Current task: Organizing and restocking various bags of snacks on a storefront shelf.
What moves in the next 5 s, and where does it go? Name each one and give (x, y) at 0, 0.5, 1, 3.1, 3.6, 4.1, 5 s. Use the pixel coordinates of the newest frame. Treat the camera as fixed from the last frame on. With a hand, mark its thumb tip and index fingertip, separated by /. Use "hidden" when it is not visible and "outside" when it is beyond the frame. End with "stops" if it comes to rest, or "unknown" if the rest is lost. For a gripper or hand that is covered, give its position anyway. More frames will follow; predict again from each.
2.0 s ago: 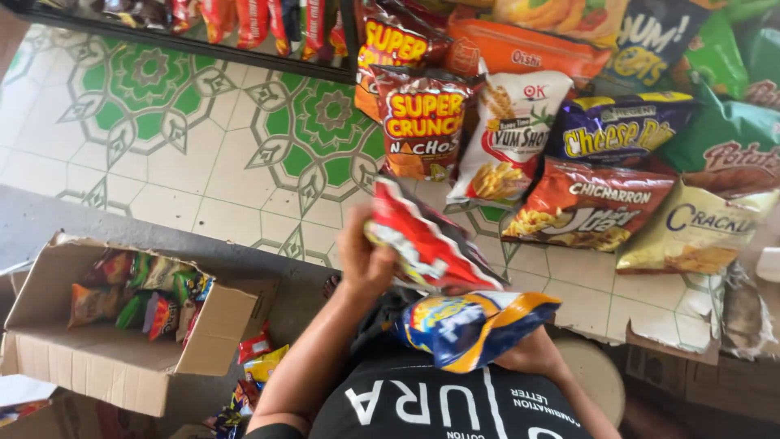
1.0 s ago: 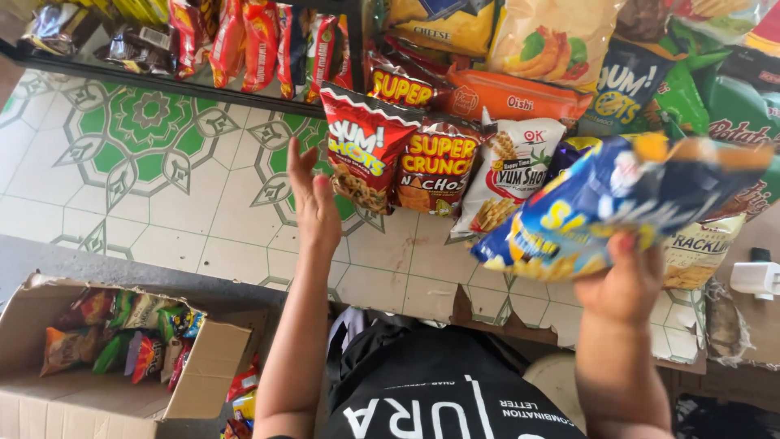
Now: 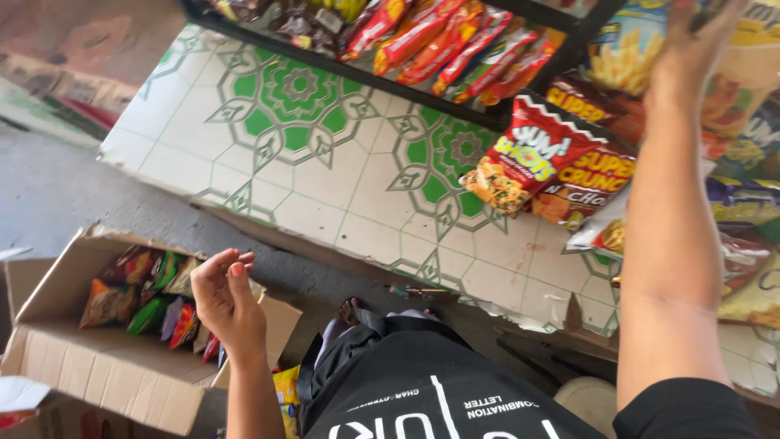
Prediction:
green Super Crunch corn chips bag: hidden hidden hidden (121, 297) (101, 321) (144, 303) (319, 190)
pale yellow Oishi Cracklings bag: hidden (185, 283) (185, 283) (185, 283) (75, 298) (138, 277) (365, 242)
red Okeji snack bag: (183, 324) (183, 324) (183, 324) (183, 324) (117, 349) (188, 332) (330, 337)
left hand: (235, 265)/(228, 256) (197, 301)/(188, 295) (251, 377)/(238, 374) (129, 328)/(105, 296) (122, 341)/(83, 343) (175, 335)/(157, 330) (304, 272)/(292, 243)

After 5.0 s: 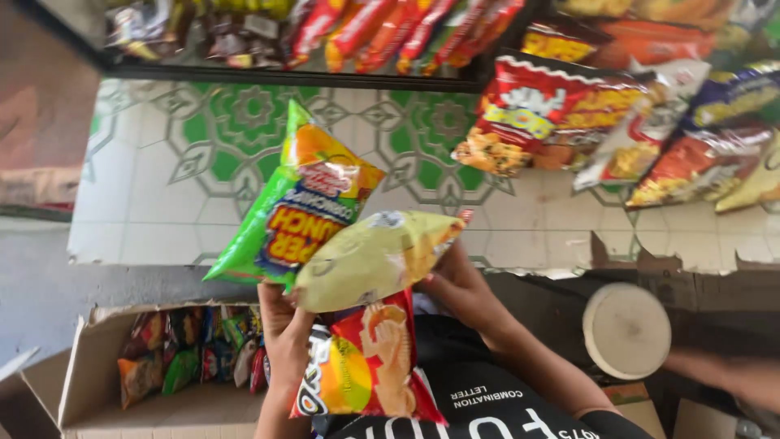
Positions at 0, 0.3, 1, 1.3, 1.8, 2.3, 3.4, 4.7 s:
green Super Crunch corn chips bag: (299, 205) (358, 183) (359, 170) (340, 178) (358, 127) (349, 102) stops
pale yellow Oishi Cracklings bag: (372, 256) (435, 247) (436, 230) (463, 220) (415, 200) (416, 198) (456, 197) (587, 225)
red Okeji snack bag: (366, 363) (393, 347) (309, 302) (239, 262) (256, 195) (205, 198) (235, 170) (235, 170)
purple Choco Chum snack bag: hidden hidden hidden hidden (303, 135) (209, 116) (191, 112) (191, 112)
left hand: (313, 296)/(289, 269) (369, 276)/(349, 238) (324, 234)/(315, 201) (296, 193)/(302, 166) (306, 137)/(325, 86) (200, 133)/(193, 70) (141, 113)/(73, 86) (556, 259)/(538, 190)
right hand: (421, 281)/(422, 226) (525, 264)/(562, 203) (457, 255)/(467, 213) (469, 243)/(480, 219) (421, 221)/(436, 190) (420, 218)/(430, 193) (454, 221)/(461, 211) (564, 256)/(582, 213)

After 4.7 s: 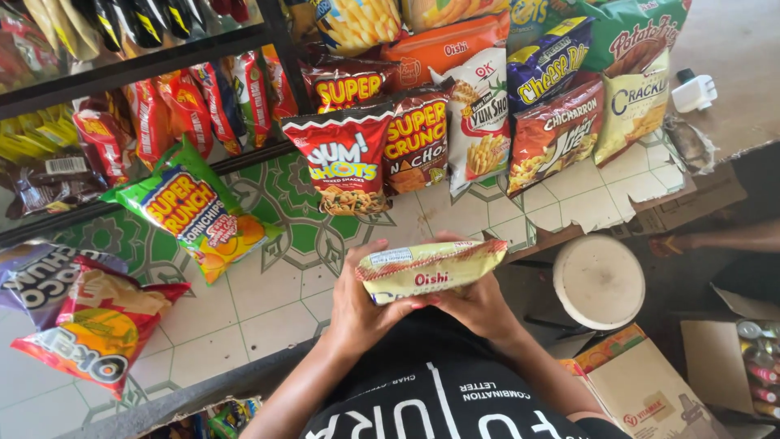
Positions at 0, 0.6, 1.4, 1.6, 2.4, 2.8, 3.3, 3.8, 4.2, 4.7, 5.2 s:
green Super Crunch corn chips bag: (193, 210) (193, 210) (193, 210) (193, 210) (174, 219) (170, 225) (284, 255) (419, 247) (432, 252) (428, 257) (445, 256)
pale yellow Oishi Cracklings bag: (429, 270) (476, 226) outside outside outside stops
left hand: (422, 304)/(379, 247) (441, 280)/(404, 230) (182, 311)/(145, 297) (170, 294)/(135, 290) (204, 228)/(112, 227) (212, 238)/(102, 238) (349, 287)/(199, 263) (427, 298)/(382, 227) (437, 287)/(385, 219) (436, 288)/(386, 221) (457, 313)/(399, 222)
right hand: (431, 296)/(436, 246) (511, 224)/(512, 192) outside outside outside outside (416, 309)/(409, 191) (433, 302)/(435, 216) (428, 312)/(421, 238) (434, 305)/(430, 226) (440, 302)/(426, 256)

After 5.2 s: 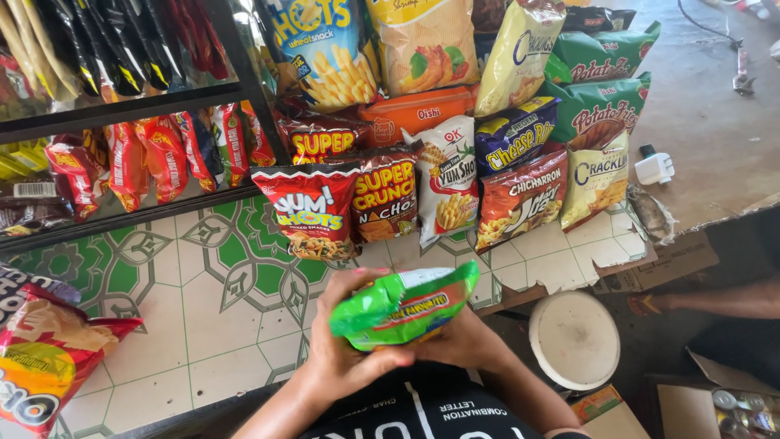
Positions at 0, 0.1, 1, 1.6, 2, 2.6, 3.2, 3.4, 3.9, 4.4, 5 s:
green Super Crunch corn chips bag: (405, 307) (408, 307) (433, 314) (438, 289) (434, 254) (435, 247) (436, 229) stops
red Okeji snack bag: (49, 357) (49, 357) (49, 357) (49, 357) (52, 339) (176, 328) (403, 308) (389, 299) (408, 314) (412, 319) (390, 300)
left hand: (410, 367)/(358, 273) (411, 349)/(369, 276) (416, 366)/(371, 282) (310, 359)/(235, 307) (77, 356)/outside unknown
right hand: (400, 352)/(391, 304) (398, 364)/(390, 290) (419, 342)/(409, 300) (427, 324)/(422, 285) (430, 291)/(426, 261) (432, 284)/(436, 247) (433, 270)/(450, 230) (440, 267)/(469, 222) (432, 358)/(430, 280) (429, 363)/(419, 303) (462, 254)/(490, 219)

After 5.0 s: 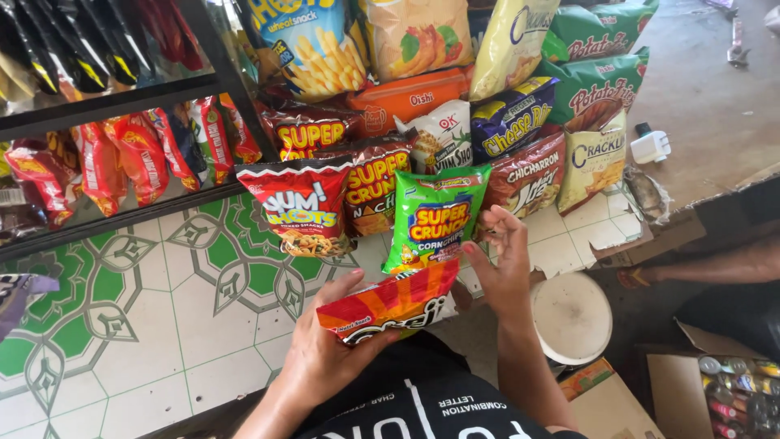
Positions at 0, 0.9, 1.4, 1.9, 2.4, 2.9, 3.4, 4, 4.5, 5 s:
green Super Crunch corn chips bag: (436, 218) (534, 216) (701, 3) outside outside outside hidden hidden hidden hidden
pale yellow Oishi Cracklings bag: (513, 43) (513, 43) (513, 43) (513, 43) (513, 43) (558, 14) (518, 38) stops
red Okeji snack bag: (392, 305) (384, 274) (375, 255) (379, 261) (378, 258) (378, 256) (376, 255) (387, 267) (407, 259) (393, 285)
left hand: (391, 338)/(368, 290) (338, 305)/(335, 291) (358, 307)/(337, 274) (360, 308)/(340, 276) (359, 305)/(340, 273) (359, 302)/(340, 273) (367, 307)/(341, 270) (363, 299)/(352, 287) (383, 305)/(364, 273) (397, 314)/(370, 271)
right hand: (464, 248)/(492, 210) (511, 253)/(541, 217) (712, 21)/outside outside outside outside outside (464, 247)/(473, 190) (435, 298)/(427, 245) (405, 321)/(404, 284)

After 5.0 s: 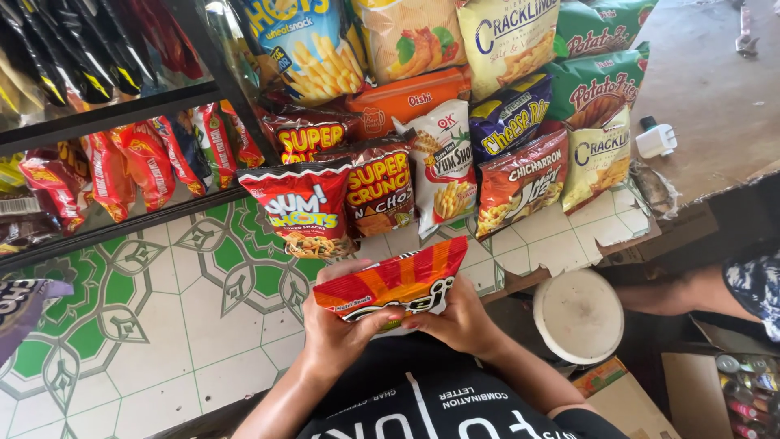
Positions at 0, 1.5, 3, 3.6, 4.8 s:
red Okeji snack bag: (392, 287) (408, 275) (401, 279) (383, 283) (451, 176)
left hand: (398, 315)/(371, 273) (397, 307)/(367, 265) (395, 310)/(364, 267) (388, 315)/(367, 289) (383, 286)/(304, 206)
right hand: (406, 323)/(405, 285) (421, 323)/(405, 288) (417, 317)/(412, 279) (413, 319)/(413, 267) (445, 206)/(456, 180)

